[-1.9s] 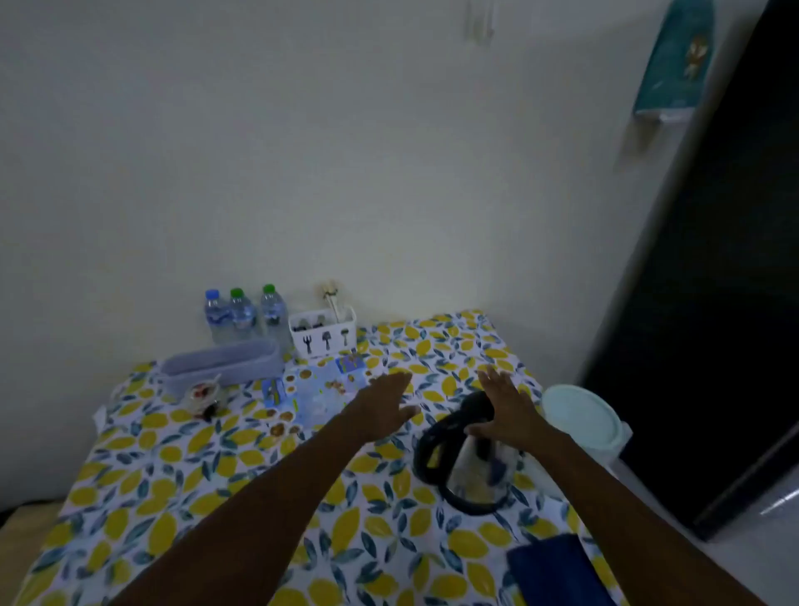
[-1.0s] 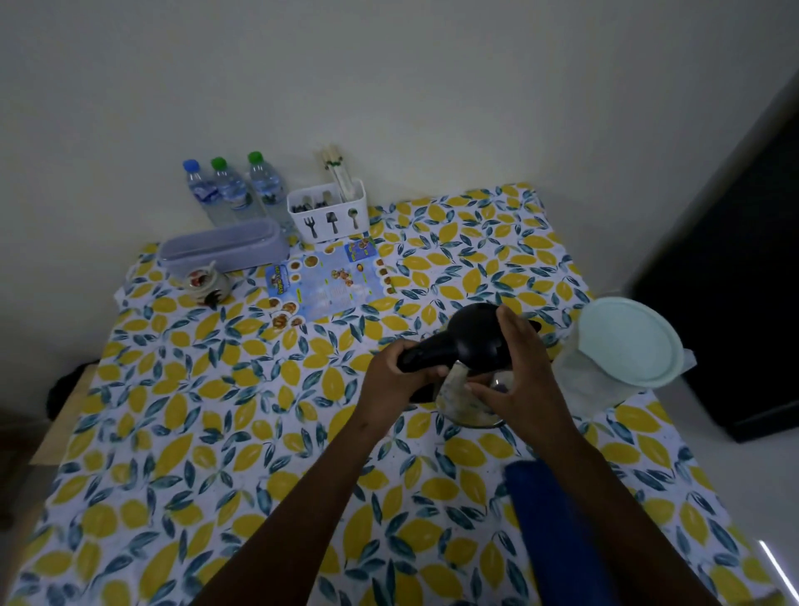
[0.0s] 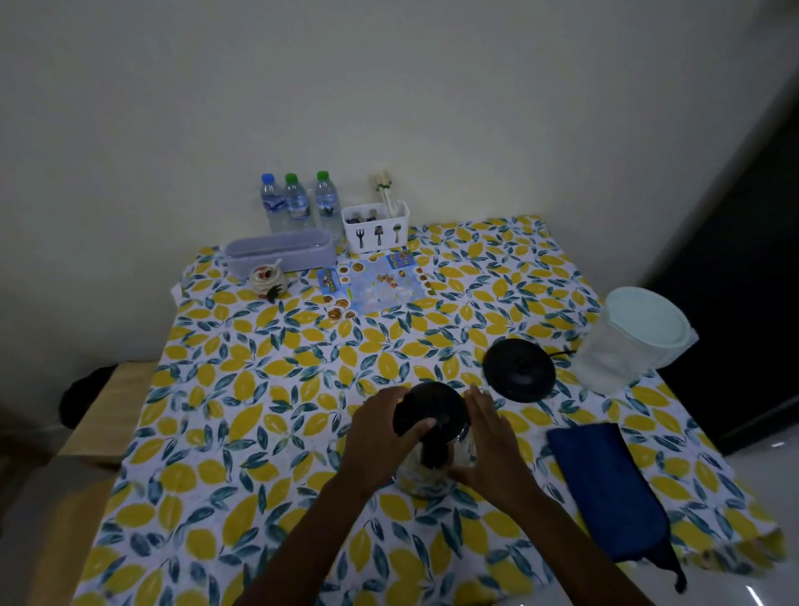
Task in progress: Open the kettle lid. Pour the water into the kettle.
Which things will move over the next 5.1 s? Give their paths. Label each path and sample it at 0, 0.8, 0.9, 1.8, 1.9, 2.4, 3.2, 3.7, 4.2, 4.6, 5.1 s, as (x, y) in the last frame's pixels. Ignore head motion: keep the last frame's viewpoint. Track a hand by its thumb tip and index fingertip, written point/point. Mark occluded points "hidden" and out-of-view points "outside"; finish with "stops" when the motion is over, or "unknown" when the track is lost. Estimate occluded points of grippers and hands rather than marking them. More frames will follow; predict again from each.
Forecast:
clear plastic pitcher with mint lid: (630, 341) (630, 341) (630, 341) (630, 341) (630, 341) (630, 341) (631, 332) (626, 341) (596, 353) (538, 369) (520, 375)
left hand: (436, 417)/(415, 393) (411, 395)/(408, 374) (392, 403)/(394, 382) (448, 439)/(440, 407) (474, 444)/(472, 411) (559, 456)/(563, 430) (664, 355)/(651, 313) (651, 365)/(649, 322) (629, 389)/(621, 319) (575, 396)/(542, 337) (549, 400)/(488, 347)
right hand: (435, 465)/(468, 391) (439, 473)/(469, 393) (441, 473)/(468, 394) (474, 484)/(489, 421) (493, 486)/(512, 428) (576, 493)/(613, 452) (684, 320)/(676, 324) (682, 334)/(684, 368) (642, 335)/(681, 359) (563, 318)/(605, 345) (516, 318)/(566, 331)

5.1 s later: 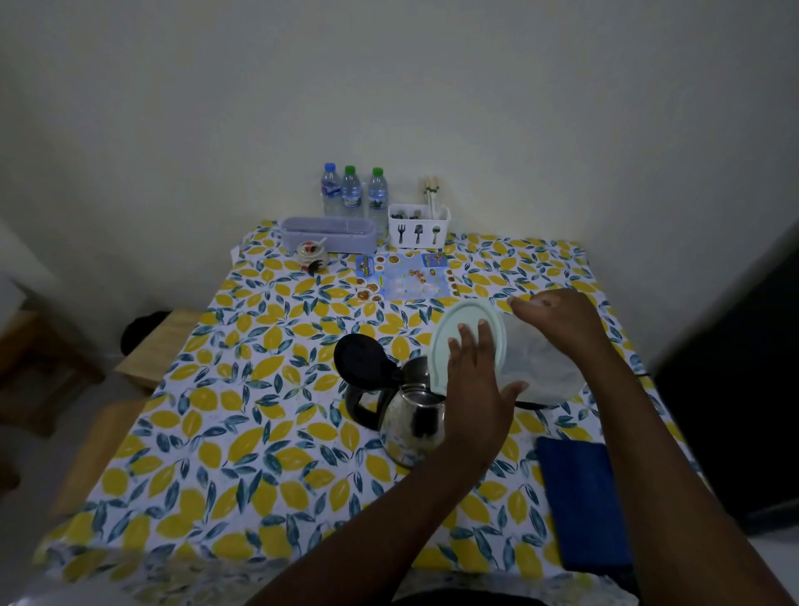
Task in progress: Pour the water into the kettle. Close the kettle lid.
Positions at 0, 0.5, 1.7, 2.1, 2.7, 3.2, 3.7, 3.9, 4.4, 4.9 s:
clear plastic pitcher with mint lid: (506, 355) (509, 351) (507, 356) (534, 370) (622, 366) (643, 372) stops
left hand: (526, 378)/(479, 321) (526, 375)/(476, 320) (526, 380)/(489, 321) (564, 394)/(556, 332) (644, 390)/(660, 346) (662, 404)/(673, 366) (603, 406)/(606, 372) (546, 418)/(545, 384) (398, 384)/(388, 351) (420, 383)/(421, 339)
right hand: (509, 300)/(551, 318) (505, 297)/(547, 315) (519, 303)/(551, 330) (578, 332)/(581, 359) (678, 356)/(682, 372) (704, 371)/(688, 376) (635, 411)/(664, 388) (552, 433)/(587, 394) (435, 440)/(473, 379) (444, 435)/(468, 377)

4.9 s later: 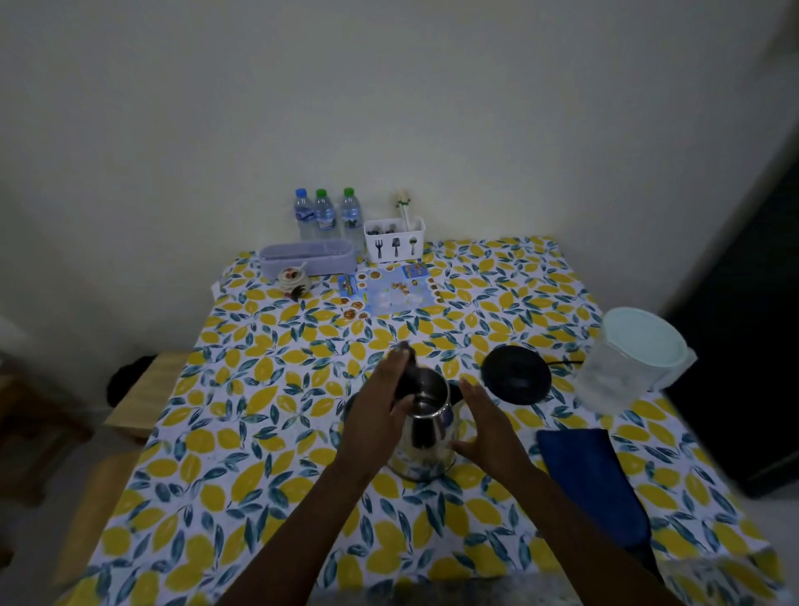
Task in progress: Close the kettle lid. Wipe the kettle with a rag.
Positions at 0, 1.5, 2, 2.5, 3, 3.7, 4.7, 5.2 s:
dark blue rag: (594, 487) (591, 486) (575, 460) (474, 384) (426, 393) (435, 388) (413, 465) (452, 455)
left hand: (414, 395)/(410, 352) (540, 459)/(534, 429) (518, 420)/(514, 389) (408, 388)/(388, 363) (387, 399)/(379, 387) (411, 406)/(395, 385) (406, 409)/(390, 384) (395, 395)/(384, 390)
right hand: (445, 443)/(460, 382) (566, 492)/(569, 458) (572, 441)/(567, 419) (468, 362)/(458, 339) (400, 392)/(393, 378) (402, 352)/(415, 367) (430, 449)/(453, 449) (463, 432)/(467, 417)

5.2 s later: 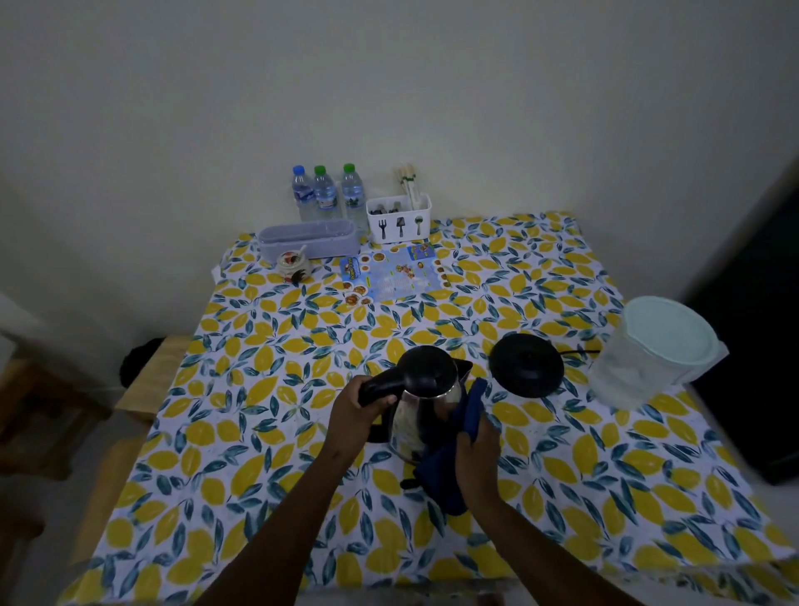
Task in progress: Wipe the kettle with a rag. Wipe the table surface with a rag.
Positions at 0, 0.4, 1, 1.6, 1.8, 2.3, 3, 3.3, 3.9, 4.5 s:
steel electric kettle with black lid and handle: (422, 406) (431, 365) (426, 360) stops
dark blue rag: (454, 455) (483, 422) (448, 459) (480, 447) (453, 478) (506, 434) (432, 472) (462, 514) (557, 478) (637, 472)
left hand: (393, 395)/(382, 389) (402, 359)/(391, 355) (365, 444)/(358, 425) (357, 520)/(339, 478) (371, 528)/(340, 480) (373, 532)/(340, 481) (370, 532)/(340, 480) (372, 531)/(339, 479) (434, 500)/(412, 457) (516, 486)/(499, 444)
right hand: (466, 432)/(471, 415) (481, 418)/(490, 393) (419, 479)/(419, 447) (471, 463)/(460, 434) (446, 516)/(426, 479) (501, 441)/(488, 411) (433, 490)/(412, 461) (486, 569)/(451, 528) (545, 479)/(535, 446) (595, 486)/(599, 457)

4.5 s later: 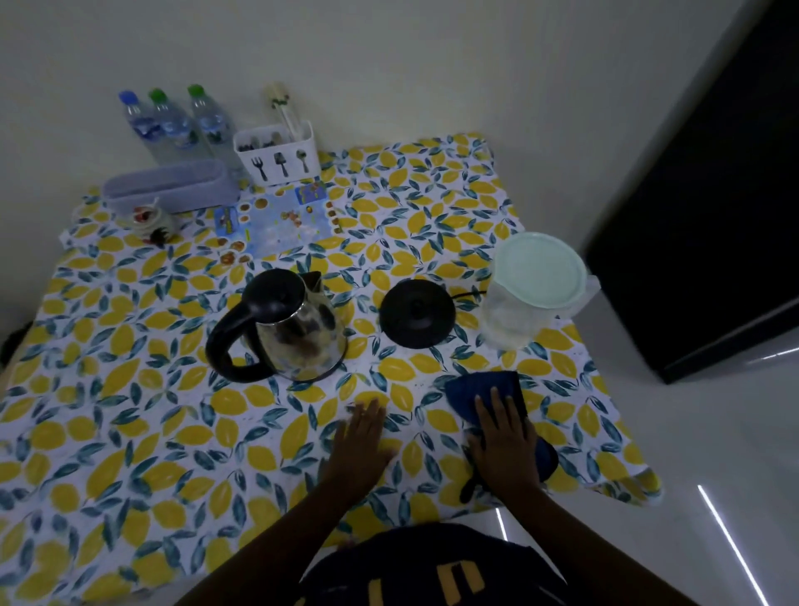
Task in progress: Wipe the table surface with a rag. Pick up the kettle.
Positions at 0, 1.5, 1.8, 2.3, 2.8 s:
steel electric kettle with black lid and handle: (291, 327) (287, 328) (312, 312) (409, 280) (409, 287)
dark blue rag: (499, 422) (477, 407) stops
left hand: (395, 444)/(381, 403) (250, 330)/(236, 336) (277, 309)/(264, 308) (384, 260)/(370, 255) (383, 270)/(370, 266)
right hand: (471, 434)/(480, 403) (276, 338)/(264, 278) (299, 317)/(300, 260) (409, 286)/(420, 224) (403, 297)/(417, 237)

